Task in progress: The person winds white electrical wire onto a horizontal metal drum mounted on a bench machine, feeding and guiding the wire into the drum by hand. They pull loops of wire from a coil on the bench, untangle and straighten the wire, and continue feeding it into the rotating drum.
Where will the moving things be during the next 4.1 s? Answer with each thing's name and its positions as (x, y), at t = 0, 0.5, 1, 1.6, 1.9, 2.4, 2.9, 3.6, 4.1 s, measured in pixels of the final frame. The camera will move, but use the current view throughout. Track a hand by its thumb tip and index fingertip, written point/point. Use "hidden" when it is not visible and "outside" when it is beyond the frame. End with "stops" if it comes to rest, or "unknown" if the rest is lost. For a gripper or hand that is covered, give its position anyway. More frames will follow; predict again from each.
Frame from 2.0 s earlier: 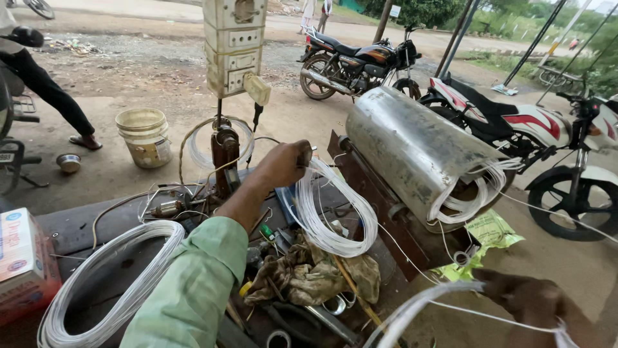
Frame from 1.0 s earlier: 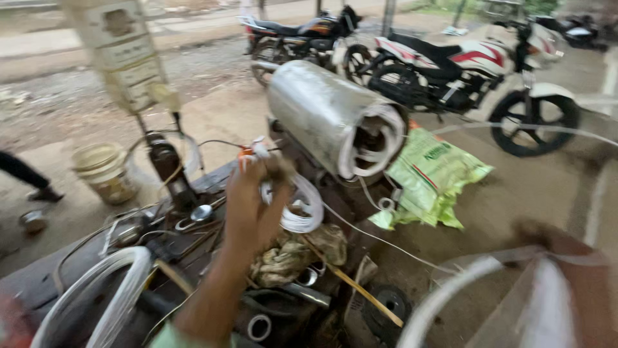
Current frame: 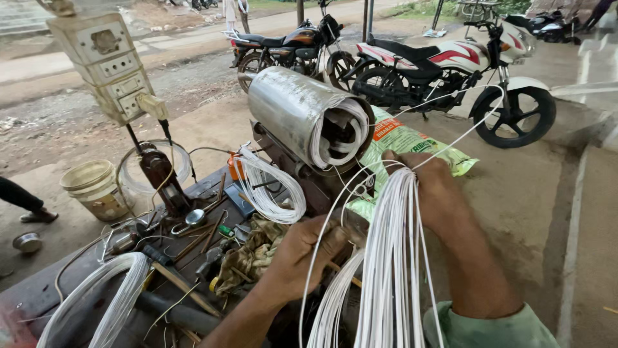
long white wire coil: (386, 256) (395, 260) (368, 278) (356, 283) (357, 285) (367, 277) (381, 271) (310, 254) (302, 245)
left hand: (341, 231)/(353, 241) (305, 221)/(323, 220) (352, 263)/(355, 260) outside/(334, 342) (346, 327)/(344, 299) (356, 340)/(355, 315) (339, 339)/(340, 314) (235, 310)/(246, 288) (209, 278)/(212, 258)
right hand: (384, 161)/(399, 175) (368, 170)/(372, 184) (355, 210)/(354, 200) (345, 227)/(344, 219) (359, 214)/(357, 215) (382, 193)/(383, 192) (399, 172)/(398, 174) (386, 213)/(384, 195) (413, 243)/(449, 206)

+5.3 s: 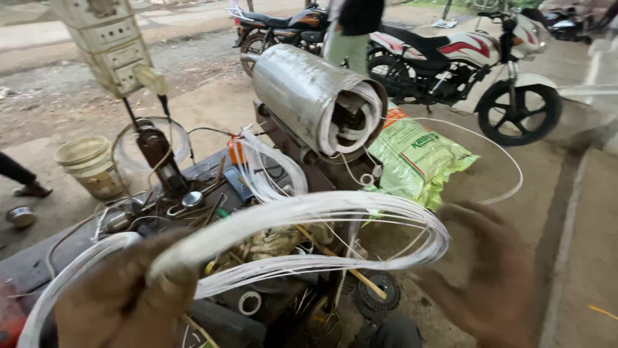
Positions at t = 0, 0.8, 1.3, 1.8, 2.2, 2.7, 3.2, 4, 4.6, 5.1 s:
long white wire coil: (304, 237) (352, 293) (458, 279) (458, 262) (462, 250) (335, 183) (338, 161) (340, 146) (344, 159) (370, 127)
left hand: (174, 267)/(181, 238) outside/(264, 313) (358, 312)/(361, 282) (391, 297)/(392, 278) (357, 274)/(367, 266) (253, 179)/(286, 182) (277, 214)/(288, 210) (279, 151)/(279, 124) (274, 161)/(273, 198) (298, 102)/(321, 78)
right hand: (414, 267)/(455, 215) (418, 223)/(438, 210) (493, 200)/(466, 200) (485, 199)/(463, 193) (472, 144)/(449, 143) (422, 80)/(419, 83) (421, 102)/(424, 100) (405, 159)/(409, 121) (391, 138)/(402, 84) (432, 104)/(431, 92)

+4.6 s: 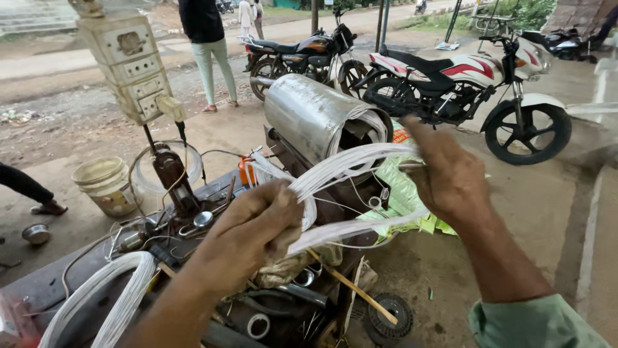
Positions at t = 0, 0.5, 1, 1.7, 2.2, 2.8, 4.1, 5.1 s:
long white wire coil: (357, 189) (382, 159) (400, 136) (391, 134) (392, 151) (389, 156) (376, 150) (390, 168)
left hand: (291, 192)/(289, 227) (317, 142)/(336, 117) (330, 94)/(353, 77) (319, 78)/(343, 90) (315, 111)/(335, 95) (390, 170)/(367, 92) (357, 93)/(368, 77) (304, 118)/(353, 128)
right hand: (402, 165)/(412, 116) (441, 134)/(440, 122) (369, 226)/(367, 187) (373, 225)/(367, 196) (350, 222)/(356, 193) (415, 84)/(411, 74) (388, 233)/(457, 169) (439, 244)/(433, 242)

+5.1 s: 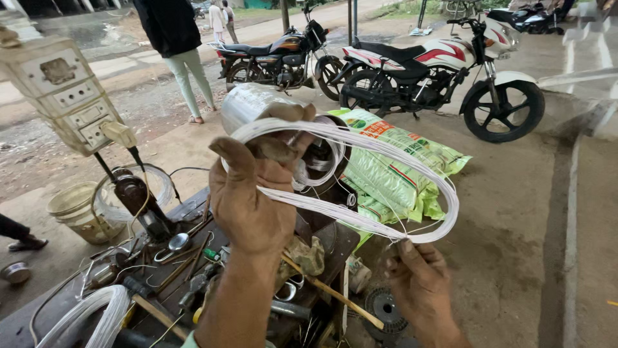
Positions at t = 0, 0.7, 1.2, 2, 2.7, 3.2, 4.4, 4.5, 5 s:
long white wire coil: (343, 179) (352, 195) (347, 195) (351, 195) (372, 199) (386, 201) (382, 197) (379, 200) (391, 222)
left hand: (220, 146)/(280, 149) (240, 170)/(285, 150) (235, 175)/(287, 154) (253, 160)/(296, 141) (290, 151)/(323, 173) (291, 138)/(328, 154) (253, 162)/(295, 167) (259, 157)/(301, 168) (290, 133)/(328, 154)
right hand: (410, 246)/(404, 244) (412, 251)/(395, 249) (367, 270)/(381, 274) (401, 261)/(458, 173) (416, 253)/(429, 193) (428, 257)/(452, 190) (411, 236)/(412, 232) (409, 243)/(408, 233) (426, 245)/(434, 200)

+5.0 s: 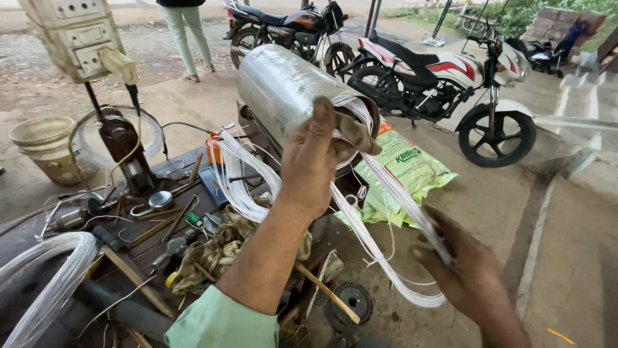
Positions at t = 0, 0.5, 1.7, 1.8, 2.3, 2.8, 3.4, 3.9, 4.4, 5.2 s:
long white wire coil: (391, 222) (365, 241) (364, 243) (362, 245) (356, 237) (351, 228) (366, 236) (340, 246) (335, 250) (354, 224)
left hand: (316, 107)/(347, 139) (317, 108)/(347, 144) (289, 166)/(309, 168) (286, 169)/(308, 173) (299, 154)/(314, 162) (292, 162)/(315, 176) (296, 161)/(312, 171) (287, 201)/(286, 173) (286, 188)/(279, 167) (285, 179)/(277, 175)
right hand: (415, 251)/(431, 209) (395, 250)/(392, 207) (374, 220)/(352, 193) (383, 221)/(349, 195) (349, 200)/(337, 185) (343, 187)/(334, 177) (332, 164)/(323, 155) (321, 159)/(312, 148) (321, 158)/(314, 146) (356, 149)/(334, 130)

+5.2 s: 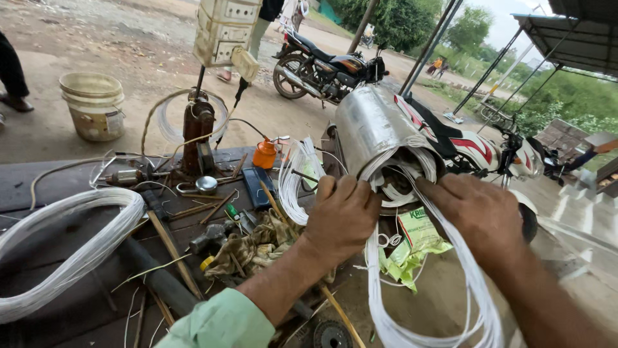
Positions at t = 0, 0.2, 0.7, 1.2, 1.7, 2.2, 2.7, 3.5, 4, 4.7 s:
long white wire coil: (425, 271) (435, 270) (442, 268) (435, 275) (416, 269) (430, 277) (428, 256) (412, 244) (397, 248) (405, 239)
left hand: (371, 212)/(365, 206) (372, 208)/(367, 202) (372, 209)/(367, 204) (369, 214)/(367, 204) (371, 208)/(367, 197) (377, 226)/(368, 208) (367, 224)/(371, 216) (373, 208)/(373, 204) (349, 220)/(372, 179) (350, 217)/(370, 185)
right hand: (439, 205)/(423, 183) (431, 204)/(417, 180) (417, 186)/(418, 177) (426, 190)/(422, 176) (415, 193)/(418, 180) (425, 210)/(418, 184) (429, 194)/(420, 188) (425, 183)/(425, 184) (421, 210)/(409, 181) (440, 212)/(420, 192)

